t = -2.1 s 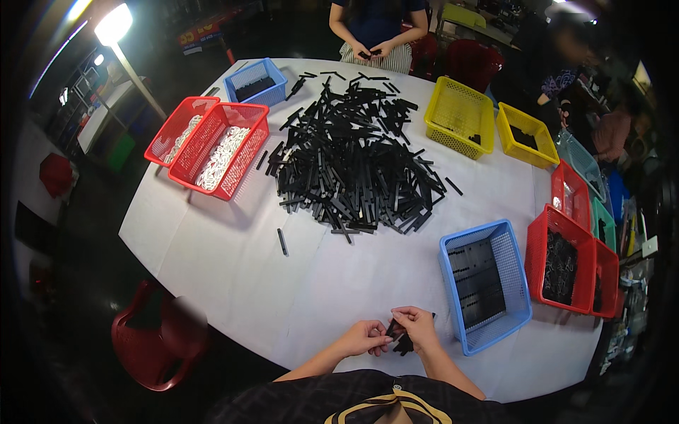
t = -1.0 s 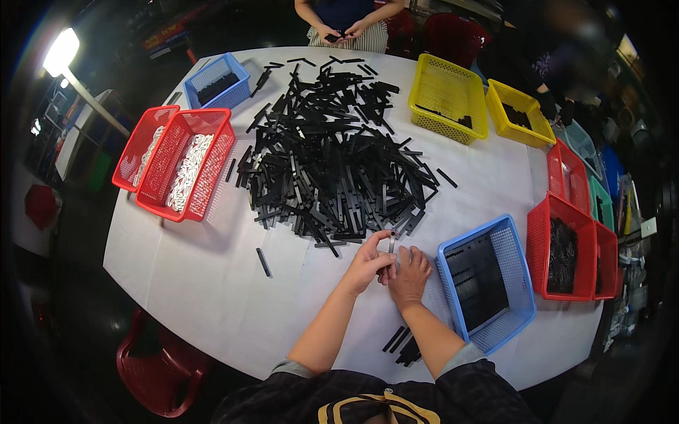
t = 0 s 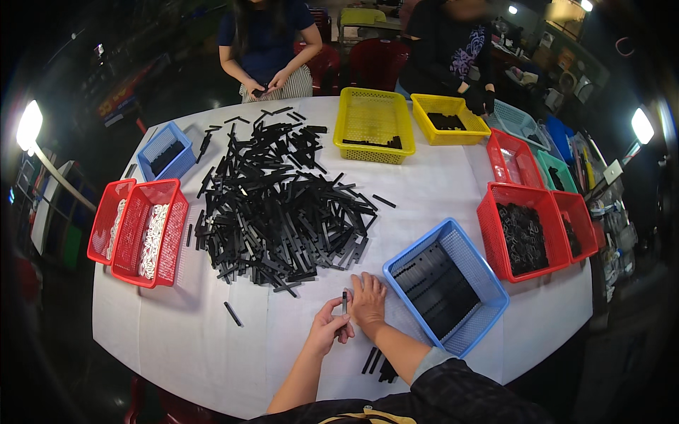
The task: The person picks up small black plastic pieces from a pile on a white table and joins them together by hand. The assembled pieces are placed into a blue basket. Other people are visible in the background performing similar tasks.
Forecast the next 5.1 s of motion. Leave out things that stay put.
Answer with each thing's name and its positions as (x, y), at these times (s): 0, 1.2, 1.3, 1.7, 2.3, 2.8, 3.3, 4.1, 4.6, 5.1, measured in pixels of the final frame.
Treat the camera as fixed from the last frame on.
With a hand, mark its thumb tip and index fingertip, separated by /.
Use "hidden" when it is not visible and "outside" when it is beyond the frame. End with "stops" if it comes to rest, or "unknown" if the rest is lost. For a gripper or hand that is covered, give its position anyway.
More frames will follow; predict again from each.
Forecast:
black plastic strip: (345, 305) (352, 283) (354, 283) (357, 288) (357, 289) (359, 290) (367, 242) (406, 194) (406, 194) hidden
left hand: (347, 317)/(347, 302) (358, 293)/(354, 283) (361, 294)/(357, 284) (364, 296)/(359, 286) (364, 297)/(359, 288) (366, 297)/(361, 288) (372, 253)/(372, 243) (393, 234)/(395, 230) (347, 324)/(343, 318) (356, 332)/(352, 322)
right hand: (349, 292)/(356, 277) (368, 271)/(355, 269) (366, 274)/(356, 271) (360, 280)/(356, 275) (360, 282)/(357, 276) (362, 281)/(358, 276) (374, 234)/(366, 239) (411, 217)/(401, 218) (368, 374)/(371, 347) (364, 386)/(371, 352)

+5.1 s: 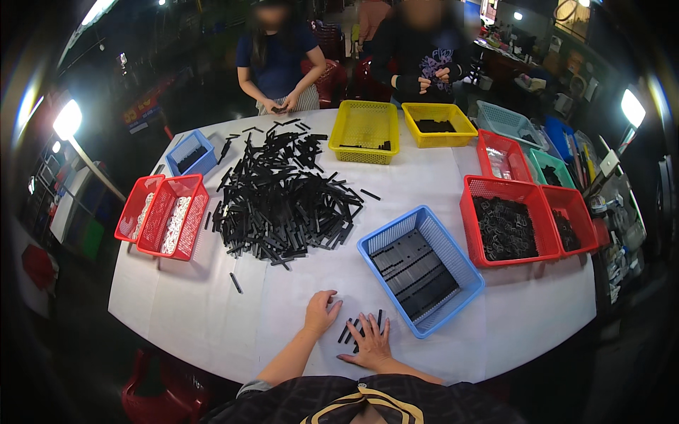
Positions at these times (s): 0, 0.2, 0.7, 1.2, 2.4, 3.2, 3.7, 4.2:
black plastic strip: hidden hidden hidden hidden (369, 220) (415, 191) (320, 288) (354, 317)
left hand: (338, 305)/(335, 295) (356, 330)/(353, 313) (354, 334)/(348, 312) (355, 338)/(349, 315) (365, 230)/(364, 219) (409, 187)/(408, 187) (320, 291)/(318, 286) (347, 324)/(350, 316)
right hand: (341, 357)/(349, 324) (343, 352)/(355, 321) (345, 347)/(356, 316) (345, 346)/(357, 316) (342, 350)/(358, 317) (351, 342)/(356, 324) (344, 356)/(358, 320) (358, 353)/(381, 318)

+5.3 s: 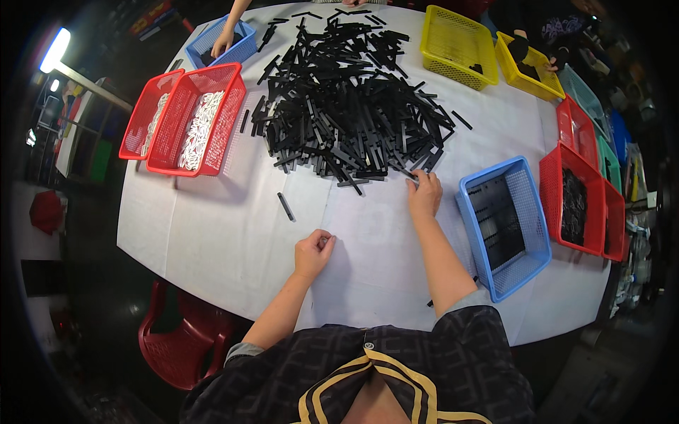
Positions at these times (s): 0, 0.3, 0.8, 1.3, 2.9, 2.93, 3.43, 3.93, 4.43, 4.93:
black plastic strip: (407, 175) (399, 192) (404, 268) (386, 295) (383, 298) (383, 298) (381, 282) (375, 266) (365, 264) (364, 265)
left hand: (332, 239)/(328, 240) (348, 235)/(344, 233) (395, 253)/(399, 257) (361, 282)/(375, 287) (363, 295)/(377, 290) (363, 296)/(377, 291) (359, 278)/(373, 278) (355, 265)/(365, 265) (343, 255)/(355, 258) (346, 256)/(355, 253)
right hand: (409, 183)/(414, 174) (408, 206)/(412, 202) (410, 274)/(407, 272) (411, 292)/(394, 293) (402, 299)/(400, 292) (402, 299)/(399, 293) (402, 279)/(395, 276) (392, 261)/(385, 261) (385, 264)/(379, 263) (383, 266)/(378, 265)

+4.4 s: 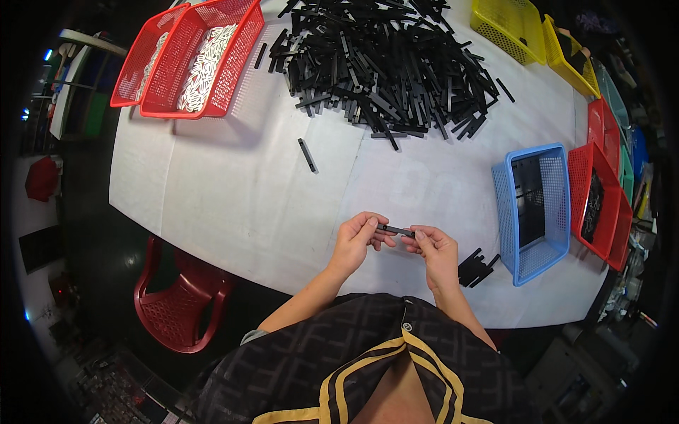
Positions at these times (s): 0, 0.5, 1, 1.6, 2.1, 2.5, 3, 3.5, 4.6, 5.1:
black plastic strip: (396, 230) (395, 230) (396, 229) (398, 229) (397, 233) (397, 231) (396, 230) (396, 232) (395, 235) (430, 254)
left hand: (374, 218)/(385, 222) (377, 220)/(386, 216) (378, 219)/(388, 213) (381, 220)/(391, 210) (386, 224)/(386, 206) (387, 232)/(385, 203) (388, 228)/(384, 200) (393, 230)/(393, 201) (396, 220)/(401, 209) (440, 249)/(438, 240)
right hand: (418, 232)/(411, 230) (415, 234)/(409, 232) (417, 234)/(411, 232) (419, 233)/(413, 230) (414, 237)/(409, 233) (416, 236)/(412, 233) (407, 244)/(403, 241) (393, 250)/(389, 250) (391, 251)/(389, 252) (467, 203)/(471, 199)

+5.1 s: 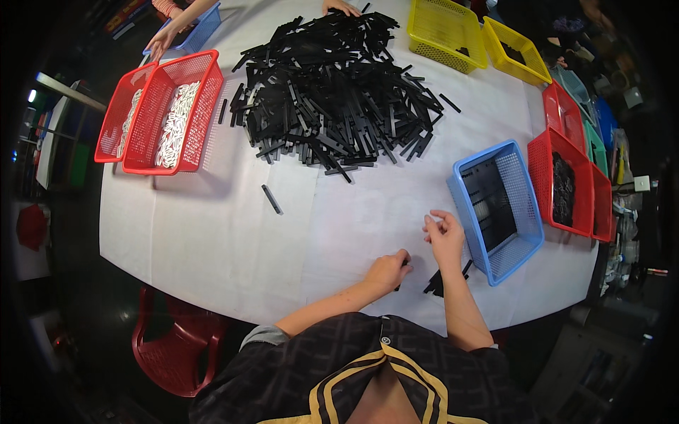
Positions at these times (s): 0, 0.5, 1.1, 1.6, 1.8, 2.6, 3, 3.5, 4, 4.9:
black plastic strip: hidden (423, 146) (400, 214) (383, 245) (382, 255) (381, 272) (380, 275) (377, 278) (373, 282) (352, 290)
left hand: (410, 266)/(406, 259) (401, 264)/(403, 251) (379, 233)/(376, 226) (384, 247)/(383, 242) (382, 259)/(381, 252) (359, 256)/(373, 245) (355, 258)/(370, 248) (351, 262)/(358, 243) (348, 267)/(353, 245) (331, 267)/(342, 255)
right hand: (426, 219)/(430, 214) (403, 162)/(437, 135) (402, 198)/(407, 196) (394, 237)/(392, 237) (395, 245)/(391, 246) (404, 262)/(391, 260) (404, 265)/(388, 265) (393, 279)/(386, 267) (388, 284)/(383, 269) (381, 276)/(370, 287)

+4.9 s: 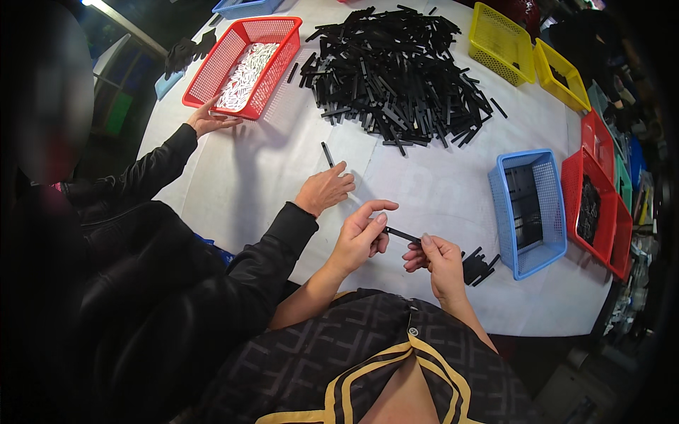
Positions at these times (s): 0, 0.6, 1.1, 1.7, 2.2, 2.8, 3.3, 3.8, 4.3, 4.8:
black plastic strip: (403, 235) (407, 236) (407, 236) (396, 242) (393, 238) (364, 181) (369, 175) (372, 171) stops
black plastic strip: hidden hidden hidden hidden hidden hidden (464, 149) (429, 204) (421, 227) (407, 232)
left hand: (384, 215)/(395, 208) (387, 215)/(401, 209) (387, 213)/(400, 207) (386, 211)/(397, 207) (388, 207)/(395, 205) (352, 162)/(350, 161) (355, 165)/(349, 161) (420, 199)/(420, 195) (411, 216)/(415, 224) (390, 215)/(402, 226)
right hand: (426, 236)/(411, 248) (433, 236)/(417, 247) (426, 242)/(418, 251) (406, 258)/(400, 268) (399, 254)/(393, 263) (454, 154)/(480, 146) (457, 151)/(476, 142) (442, 197)/(442, 203) (435, 221)/(433, 228) (430, 230)/(429, 234)

